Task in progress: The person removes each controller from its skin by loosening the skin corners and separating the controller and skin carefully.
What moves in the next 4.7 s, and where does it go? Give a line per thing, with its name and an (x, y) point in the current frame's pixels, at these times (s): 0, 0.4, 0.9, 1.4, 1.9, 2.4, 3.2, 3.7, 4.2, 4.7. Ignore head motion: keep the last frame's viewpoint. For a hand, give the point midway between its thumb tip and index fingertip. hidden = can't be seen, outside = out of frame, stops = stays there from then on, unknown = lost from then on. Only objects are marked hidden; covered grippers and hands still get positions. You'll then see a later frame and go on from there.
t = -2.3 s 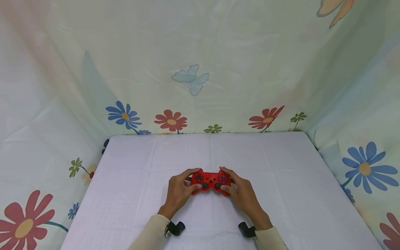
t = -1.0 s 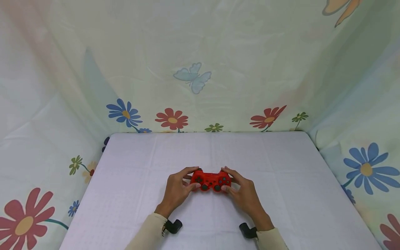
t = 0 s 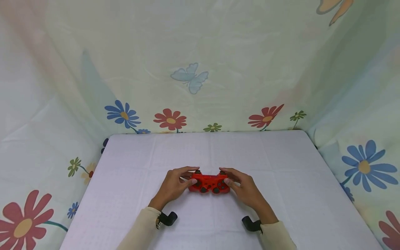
left hand: (207, 175) (206, 176) (206, 176) (205, 180) (205, 184) (205, 186) (214, 186) stops
right hand: (230, 175) (230, 176) (230, 177) (230, 182) (230, 185) (230, 187) (230, 187) (227, 184) (222, 186) (223, 187)

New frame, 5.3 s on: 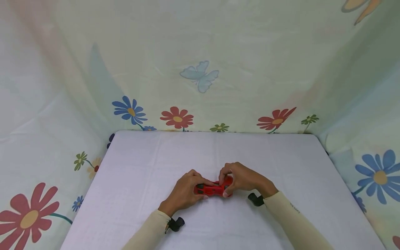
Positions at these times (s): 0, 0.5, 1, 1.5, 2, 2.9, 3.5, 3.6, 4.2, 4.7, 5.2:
right hand: (230, 191) (231, 191) (233, 192) (233, 194) (236, 195) (241, 196) stops

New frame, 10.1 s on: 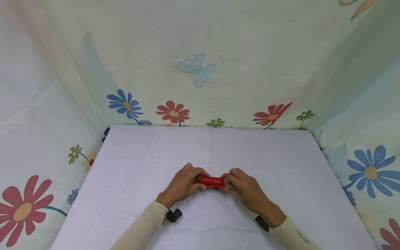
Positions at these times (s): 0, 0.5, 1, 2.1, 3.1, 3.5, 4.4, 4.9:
left hand: (216, 183) (216, 182) (215, 187) (214, 185) (213, 183) (211, 183) (208, 186) (211, 188)
right hand: (235, 189) (237, 190) (225, 187) stops

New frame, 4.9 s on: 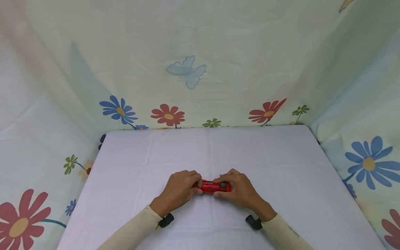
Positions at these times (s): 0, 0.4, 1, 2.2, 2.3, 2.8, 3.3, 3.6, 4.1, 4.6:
game controller in red silicone skin: (211, 186) (211, 187) (211, 186) (209, 184) (208, 183) (208, 182) (208, 180) stops
left hand: (210, 190) (209, 191) (208, 190) (199, 185) (200, 183) (200, 179) stops
right hand: (222, 188) (223, 188) (223, 188) (229, 186) (230, 182) (233, 181) (235, 180) (233, 176) stops

